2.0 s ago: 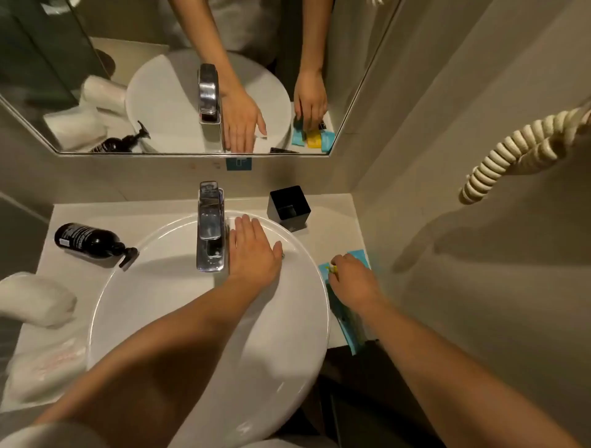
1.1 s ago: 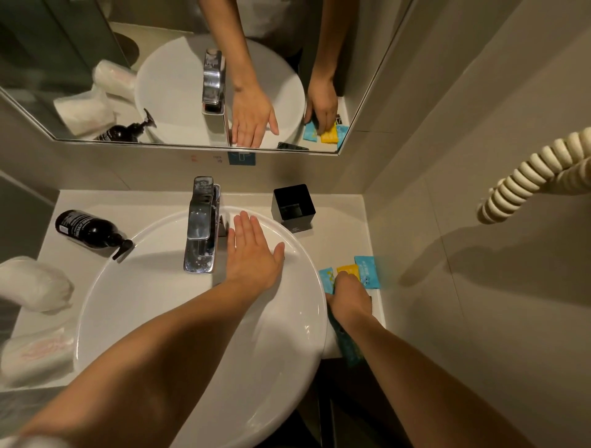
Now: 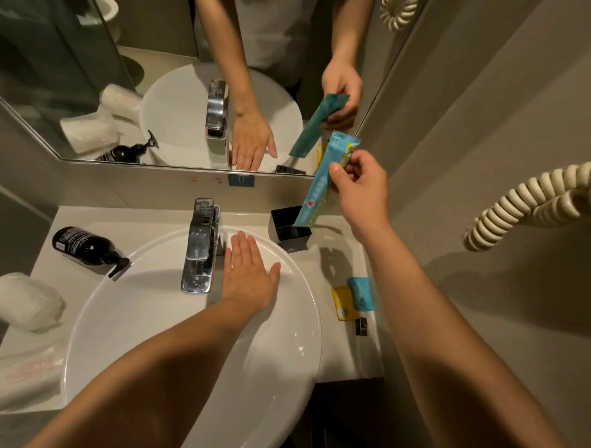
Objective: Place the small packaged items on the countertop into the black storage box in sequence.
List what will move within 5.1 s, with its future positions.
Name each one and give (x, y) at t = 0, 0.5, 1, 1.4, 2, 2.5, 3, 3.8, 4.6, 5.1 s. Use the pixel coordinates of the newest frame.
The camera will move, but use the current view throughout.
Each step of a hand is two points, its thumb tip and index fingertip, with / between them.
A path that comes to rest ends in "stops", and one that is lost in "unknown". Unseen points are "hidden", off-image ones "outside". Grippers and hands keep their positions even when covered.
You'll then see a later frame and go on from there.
long turquoise toothbrush packet: (323, 180) (290, 204) (285, 204) stops
long white packet with black label: (362, 331) (362, 331) (362, 331) (362, 331) (362, 331) (366, 324) (359, 330) (362, 274) (309, 189) (304, 201)
right hand: (333, 169)/(338, 173) (296, 195)/(297, 195) (290, 197)/(290, 193) (292, 198)/(293, 190) (352, 269)/(356, 267) (357, 322)/(365, 326) (350, 335)/(362, 339) (361, 273)/(358, 282) (308, 196)/(311, 191) (306, 204)/(308, 206)

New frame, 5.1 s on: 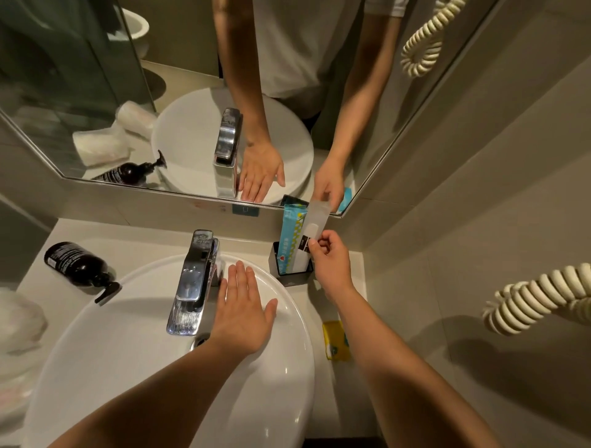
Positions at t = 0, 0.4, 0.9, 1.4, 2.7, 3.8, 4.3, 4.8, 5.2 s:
small yellow sachet: (336, 341) (336, 341) (336, 341) (336, 341) (324, 266) (294, 263) (291, 268) stops
small blue sachet: (355, 337) (355, 337) (355, 337) (355, 337) (355, 337) hidden hidden (357, 316) (344, 323)
right hand: (311, 240)/(312, 242) (310, 242)/(308, 243) (312, 242)/(310, 240) (338, 277)/(338, 278) (337, 253)/(334, 263) (304, 258)/(305, 258) (326, 265)/(326, 268) (347, 310)/(360, 321) (340, 316)/(356, 318)

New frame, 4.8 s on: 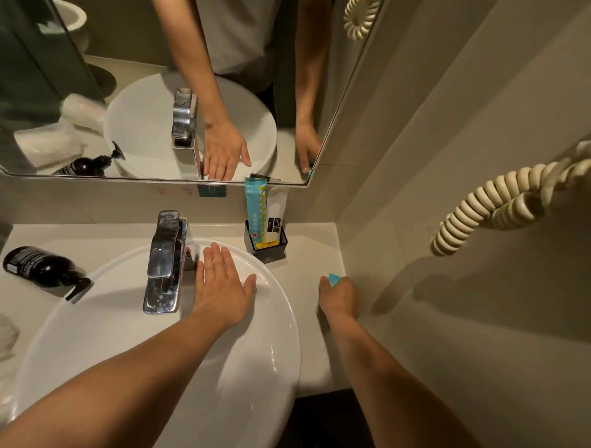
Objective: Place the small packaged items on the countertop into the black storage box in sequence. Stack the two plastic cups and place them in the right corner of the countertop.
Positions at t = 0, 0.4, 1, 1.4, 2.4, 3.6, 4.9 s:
small blue sachet: (334, 280) (323, 289) (293, 222) (272, 223) (264, 239) stops
left hand: (251, 273)/(220, 247) (251, 272)/(220, 247) (251, 272)/(220, 247) (251, 271)/(220, 245) (251, 271)/(219, 245) (249, 313)/(240, 272) outside
right hand: (325, 277)/(338, 285) (320, 284)/(335, 284) (306, 218)/(306, 217) (287, 214)/(283, 215) (278, 230)/(277, 231) (262, 311)/(278, 266) outside/(73, 384)

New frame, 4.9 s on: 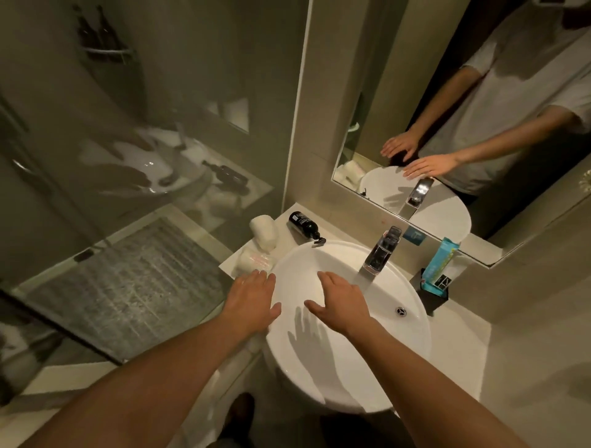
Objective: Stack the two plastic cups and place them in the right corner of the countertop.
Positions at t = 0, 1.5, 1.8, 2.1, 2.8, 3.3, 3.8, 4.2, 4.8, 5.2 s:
plastic-wrapped white cup: (253, 263) (262, 266) (260, 246) (261, 235) (364, 230) (474, 298) (481, 319) (479, 326) (478, 331) (476, 333)
left hand: (280, 300)/(271, 273) (244, 272)/(256, 255) (251, 259)/(250, 238) (260, 248)/(259, 229) (354, 250)/(362, 224) (462, 307)/(470, 285) (472, 332)/(478, 310) (472, 338)/(476, 318) (477, 343)/(475, 322) (476, 337)/(475, 323)
right hand: (306, 299)/(320, 270) (257, 265)/(270, 249) (257, 245)/(274, 230) (257, 230)/(267, 227) (357, 231)/(370, 222) (475, 302)/(491, 288) (485, 327)/(501, 310) (489, 320)/(499, 317) (487, 328)/(495, 322) (481, 332)/(489, 327)

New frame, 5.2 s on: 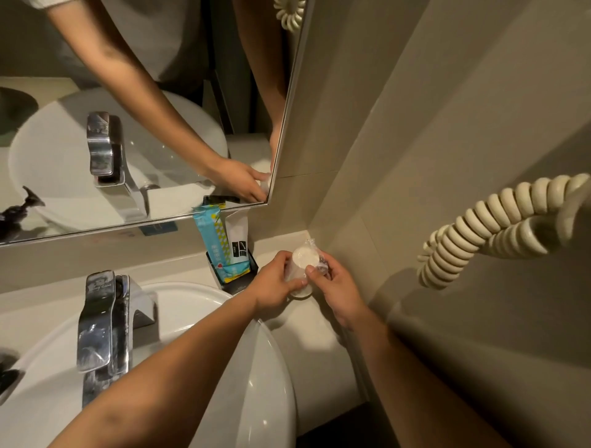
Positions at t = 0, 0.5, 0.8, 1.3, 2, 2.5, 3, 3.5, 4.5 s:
plastic-wrapped white cup: (304, 268) (297, 260) (296, 255) stops
left hand: (307, 282)/(297, 261) (302, 270)/(291, 252) (300, 267)/(288, 247) (297, 268)/(277, 237) (291, 315)/(283, 291) (252, 445)/(231, 405) outside outside outside
right hand: (307, 272)/(309, 254) (300, 267)/(302, 247) (297, 264)/(299, 244) (296, 262)/(304, 239) (306, 315)/(315, 276) (286, 435)/(287, 364) outside outside outside

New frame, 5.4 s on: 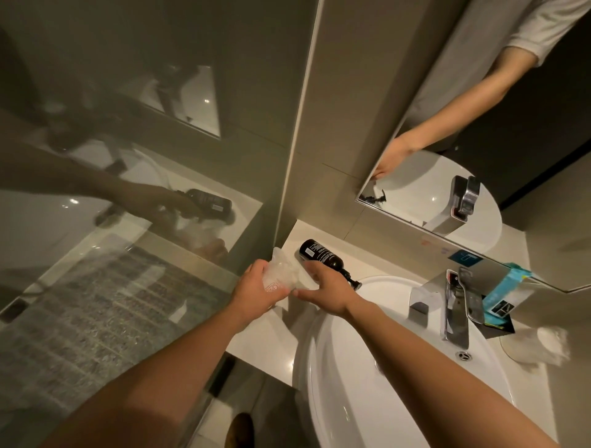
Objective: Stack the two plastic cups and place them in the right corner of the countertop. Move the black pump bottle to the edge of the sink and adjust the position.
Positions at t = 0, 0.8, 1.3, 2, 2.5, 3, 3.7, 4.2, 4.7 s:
plastic-wrapped white cup: (287, 273) (384, 295) outside outside (576, 398) (554, 392) (548, 387) (550, 387) (574, 397)
left hand: (290, 291)/(273, 273) (390, 311)/(390, 273) outside outside (565, 414)/(565, 380) (548, 405)/(548, 380) (542, 397)/(545, 375) (539, 398)/(532, 365) (537, 394)/(531, 364)
right hand: (292, 292)/(303, 261) (400, 308)/(409, 281) outside outside (581, 411)/outside (554, 404)/(568, 387) (547, 401)/(559, 384) (550, 409)/(572, 391) (581, 434)/outside

